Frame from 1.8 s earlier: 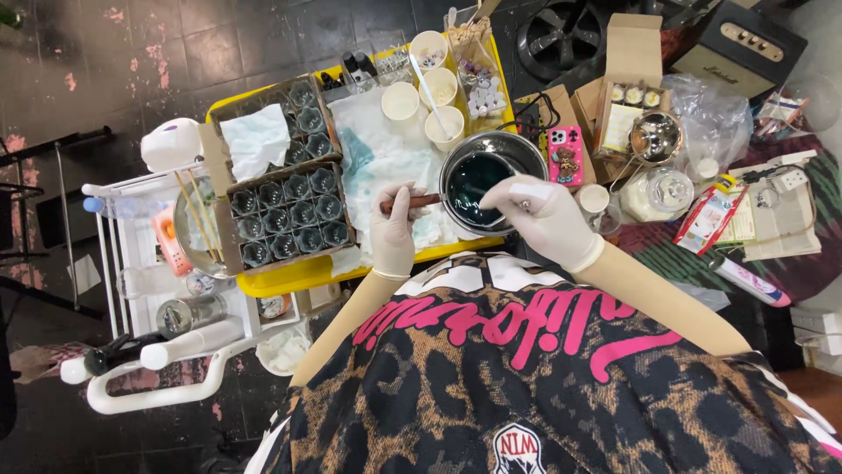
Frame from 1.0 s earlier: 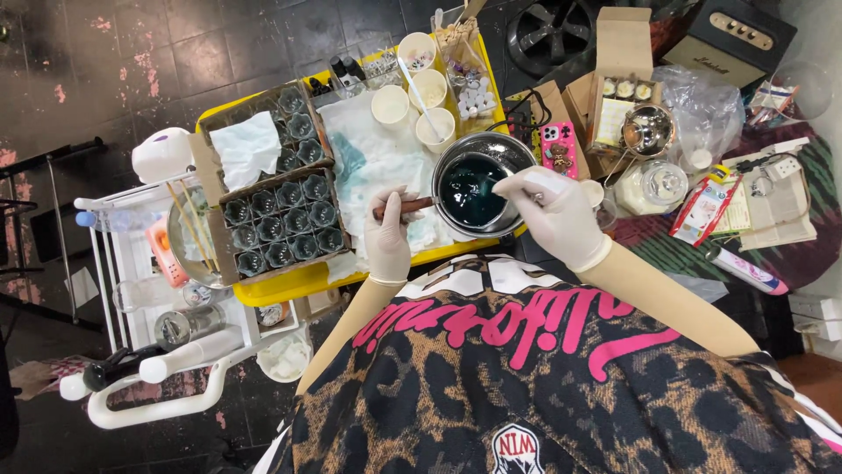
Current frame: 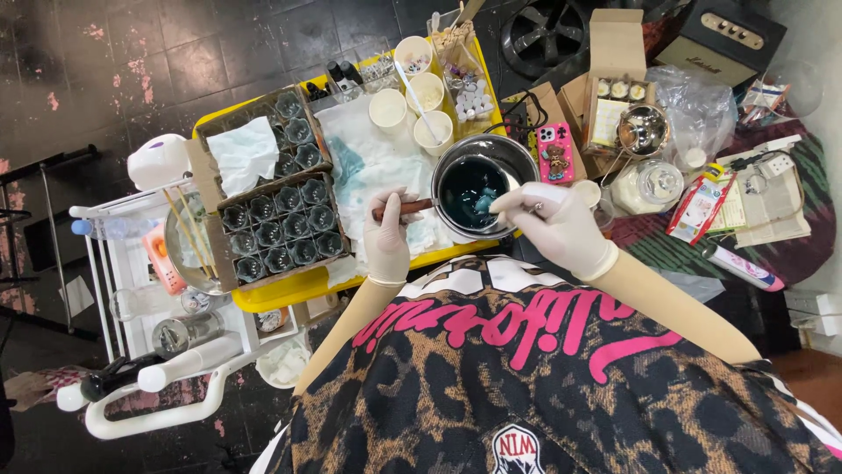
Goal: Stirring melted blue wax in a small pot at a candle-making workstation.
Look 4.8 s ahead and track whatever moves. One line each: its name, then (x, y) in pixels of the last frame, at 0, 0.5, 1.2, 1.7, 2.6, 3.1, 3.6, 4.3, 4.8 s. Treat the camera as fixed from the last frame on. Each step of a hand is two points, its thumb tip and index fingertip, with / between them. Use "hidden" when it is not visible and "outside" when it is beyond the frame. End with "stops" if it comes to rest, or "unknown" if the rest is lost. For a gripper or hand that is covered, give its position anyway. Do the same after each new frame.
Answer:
long thin metal stirring spoon: (510, 205) (503, 180) (498, 182) (536, 170) (564, 161) (547, 163) (531, 167) (545, 164) (574, 146)
right hand: (509, 214)/(496, 211) (503, 180)/(491, 177) (492, 181)/(484, 179) (561, 155)/(556, 147) (594, 143)/(588, 135) (584, 137)/(583, 124) (564, 136)/(561, 129) (572, 136)/(567, 127) (608, 113)/(609, 102)

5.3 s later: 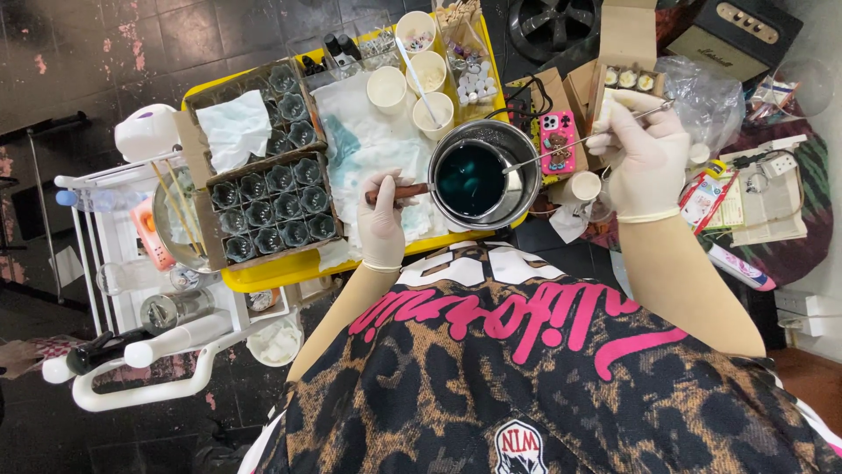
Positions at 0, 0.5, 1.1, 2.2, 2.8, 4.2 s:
long thin metal stirring spoon: (584, 137) (559, 146) (592, 129) (499, 180) (501, 196) (518, 186)
right hand: (616, 107)/(615, 96) (599, 126)/(596, 107) (640, 100)/(644, 88) (495, 186)/(486, 178) (495, 199)/(484, 195) (512, 185)/(497, 176)

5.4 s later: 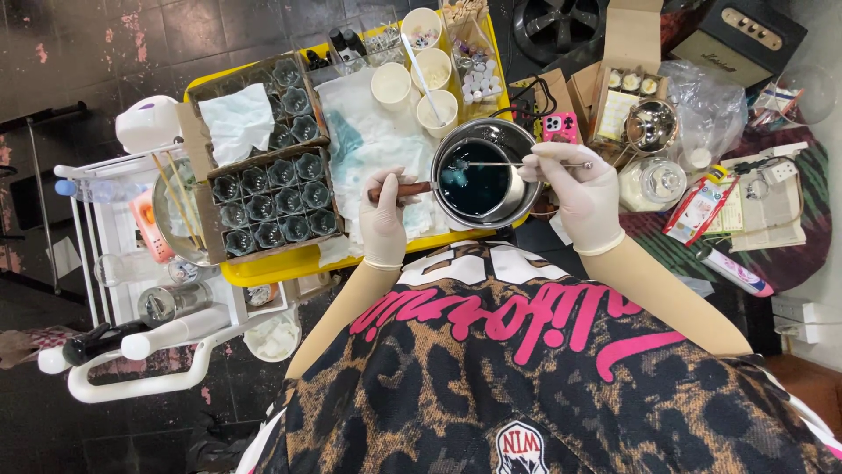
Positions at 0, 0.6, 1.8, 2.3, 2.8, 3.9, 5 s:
long thin metal stirring spoon: (524, 165) (531, 172) (523, 174) (526, 177) (524, 176) (518, 178) (529, 185)
right hand: (547, 158)/(538, 150) (550, 164)/(540, 158) (535, 171)/(524, 159) (545, 167)/(534, 157) (535, 167)/(524, 156) (530, 169)/(521, 160) (531, 176)/(519, 165)

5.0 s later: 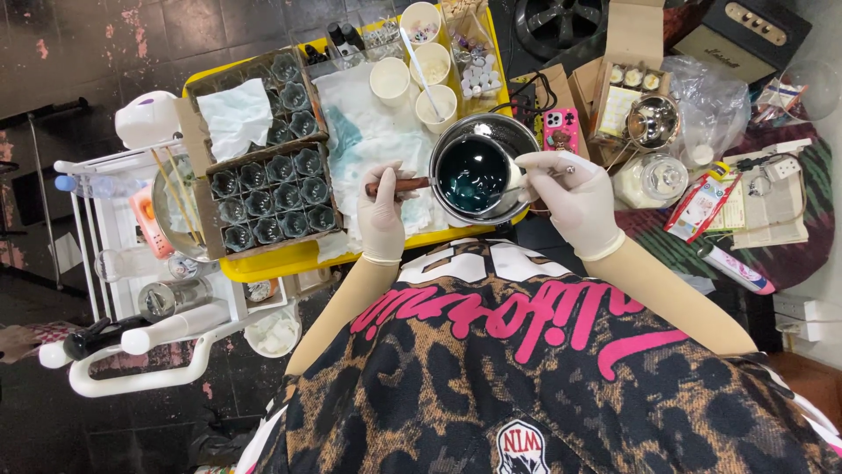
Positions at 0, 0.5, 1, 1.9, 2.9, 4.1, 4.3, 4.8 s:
long thin metal stirring spoon: (530, 183) (526, 170) (522, 185) (517, 179) (524, 188) (525, 185) (528, 171) (516, 193)
right hand: (533, 173)/(521, 162) (538, 168)/(530, 163) (531, 177)/(519, 169) (529, 173)/(517, 168) (540, 179)/(528, 171) (543, 172)/(530, 165) (551, 166)/(541, 162) (529, 186)/(514, 180)

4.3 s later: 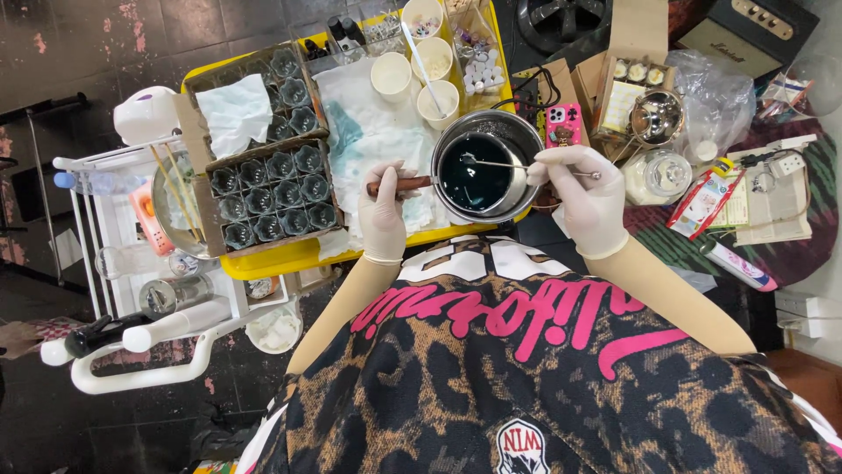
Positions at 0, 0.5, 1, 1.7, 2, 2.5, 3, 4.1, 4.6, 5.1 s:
long thin metal stirring spoon: (530, 169) (518, 191) (537, 173) (525, 186) (511, 211) (526, 185) (527, 200) (523, 194) (521, 190) (522, 198)
right hand: (553, 164)/(543, 159) (530, 183)/(516, 178) (554, 168)/(544, 165) (539, 182)/(523, 183) (510, 218)/(497, 216) (544, 182)/(530, 175) (533, 196)/(518, 197) (537, 190)/(522, 189) (538, 187)/(526, 194) (536, 193)/(521, 196)

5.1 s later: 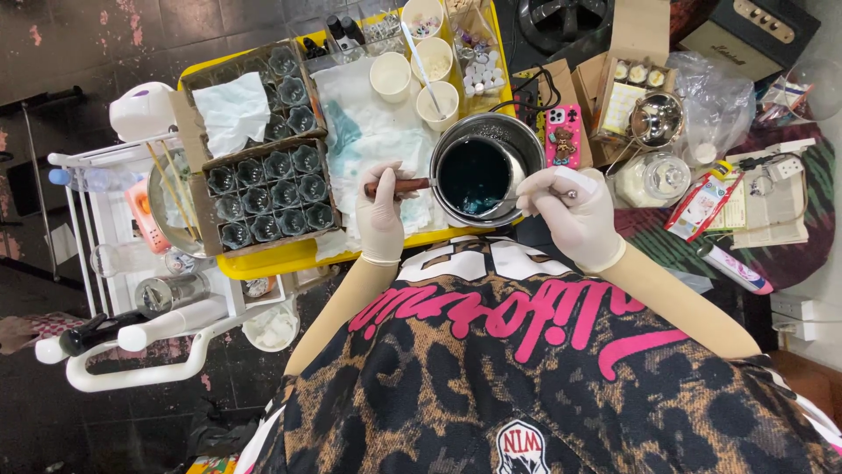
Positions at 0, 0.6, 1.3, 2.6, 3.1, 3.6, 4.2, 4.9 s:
long thin metal stirring spoon: (524, 198) (536, 186) (521, 203) (516, 176) (520, 197) (523, 185) (501, 176) (492, 185)
right hand: (538, 192)/(522, 195) (553, 174)/(542, 170) (528, 200)/(514, 203) (522, 179)/(509, 180) (525, 194)/(508, 193) (524, 180)/(510, 178) (507, 185)/(492, 179) (496, 191)/(485, 188)

